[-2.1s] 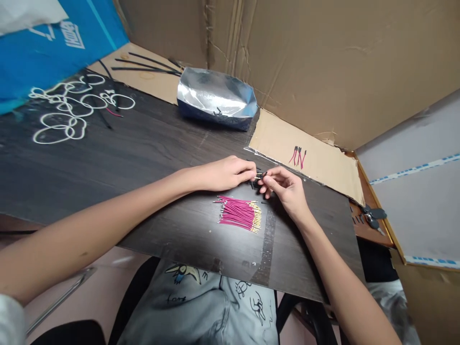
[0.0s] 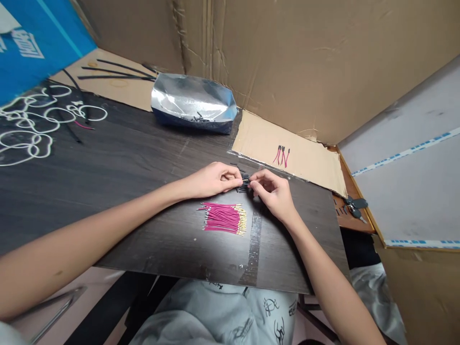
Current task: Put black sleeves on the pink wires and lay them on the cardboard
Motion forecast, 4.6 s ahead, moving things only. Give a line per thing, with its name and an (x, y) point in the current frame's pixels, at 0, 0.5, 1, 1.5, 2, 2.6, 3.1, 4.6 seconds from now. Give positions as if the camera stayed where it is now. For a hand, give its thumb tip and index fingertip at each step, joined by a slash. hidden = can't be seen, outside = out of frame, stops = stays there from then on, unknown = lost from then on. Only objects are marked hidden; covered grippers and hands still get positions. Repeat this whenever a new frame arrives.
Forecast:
small bunch of pink wires: (244, 181) (244, 181) (243, 182) (245, 181) (244, 184) (246, 179) (241, 177) (237, 162)
left hand: (244, 185)/(238, 190) (244, 184)/(237, 190) (243, 187)/(238, 191) (244, 182)/(237, 191) (246, 185)/(243, 193) (248, 183)/(241, 191) (247, 176)/(238, 184) (237, 156)/(229, 140)
right hand: (252, 184)/(251, 184) (251, 182)/(252, 181) (248, 183)/(247, 184) (249, 183)/(249, 178) (250, 185)/(249, 177) (254, 180)/(250, 175) (247, 177)/(242, 180) (241, 173)/(241, 181)

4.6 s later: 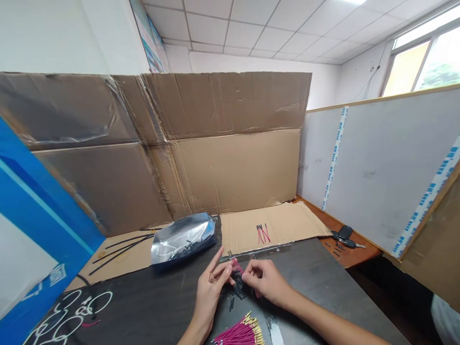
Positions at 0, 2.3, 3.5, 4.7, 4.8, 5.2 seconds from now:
small bunch of pink wires: (236, 265) (275, 234) stops
small bunch of pink wires: hidden hidden (244, 283) (235, 277) (236, 277) (242, 283)
left hand: (232, 264)/(224, 249) (251, 322)/(249, 328) (245, 279)/(245, 284) (239, 277)/(237, 285) (240, 279)/(237, 287) (245, 283)/(241, 293)

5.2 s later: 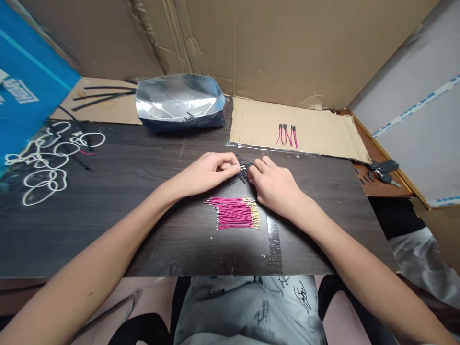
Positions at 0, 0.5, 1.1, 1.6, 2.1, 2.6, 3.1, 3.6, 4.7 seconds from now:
right hand: (253, 178)/(251, 180) (252, 171)/(253, 172) (252, 171)/(250, 170) (249, 174)/(250, 170) (248, 173)/(251, 166) (253, 171)/(255, 170) stops

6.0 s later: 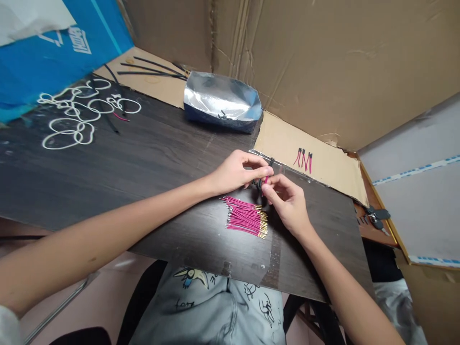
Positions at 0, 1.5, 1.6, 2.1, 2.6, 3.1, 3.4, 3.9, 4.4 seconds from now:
small bunch of pink wires: (267, 175) (306, 158) (310, 159) (308, 164) stops
left hand: (275, 173)/(269, 180) (271, 166)/(271, 166) (271, 169)/(269, 172) (254, 207)/(248, 206) (248, 209)/(242, 207) (250, 207)/(245, 209) (254, 203)/(245, 204) (263, 196)/(248, 199) (260, 193)/(248, 196)
right hand: (263, 186)/(264, 191) (302, 169)/(301, 175) (308, 169)/(308, 173) (313, 164)/(312, 170) (285, 190)/(285, 190) (283, 195)/(283, 197) (278, 195)/(280, 199) (275, 195)/(278, 196) (274, 198)/(278, 199)

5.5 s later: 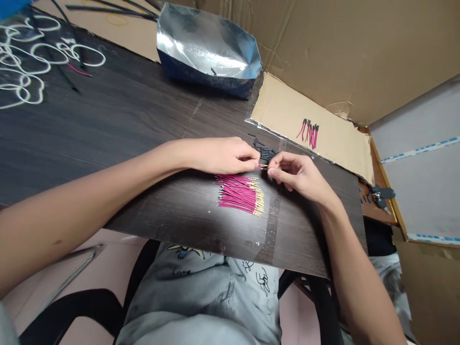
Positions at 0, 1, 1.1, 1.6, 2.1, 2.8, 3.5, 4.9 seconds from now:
small bunch of pink wires: (259, 167) (260, 159) (260, 159) (262, 161) (264, 171) (265, 170) (270, 162) (268, 166)
left hand: (257, 169)/(243, 174) (259, 162)/(249, 171) (259, 162)/(248, 171) (260, 163)/(247, 171) (261, 170)/(251, 178) (263, 172)/(254, 178) (274, 167)/(257, 172) (269, 169)/(256, 175)
right hand: (266, 172)/(271, 174) (273, 162)/(273, 158) (274, 160)/(274, 157) (275, 160)/(273, 159) (273, 178)/(274, 171) (273, 179)/(276, 177) (282, 180)/(288, 179) (278, 172)/(279, 171)

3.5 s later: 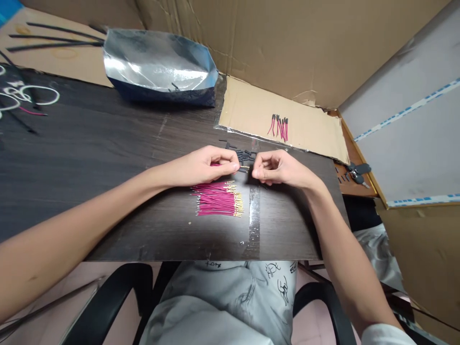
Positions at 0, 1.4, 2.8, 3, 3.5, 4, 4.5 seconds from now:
small bunch of pink wires: (239, 167) (238, 171) (236, 152) (239, 156) (242, 155) (245, 153) (246, 142)
left hand: (242, 170)/(229, 178) (239, 173)/(229, 181) (241, 153)/(232, 163) (241, 156)/(234, 166) (242, 160)/(235, 170) (243, 164)/(238, 176) (243, 159)/(239, 171)
right hand: (251, 181)/(260, 178) (245, 175)/(250, 173) (248, 151)/(244, 163) (241, 157)/(246, 164) (252, 149)/(256, 158) (239, 150)/(245, 162) (243, 144)/(246, 156)

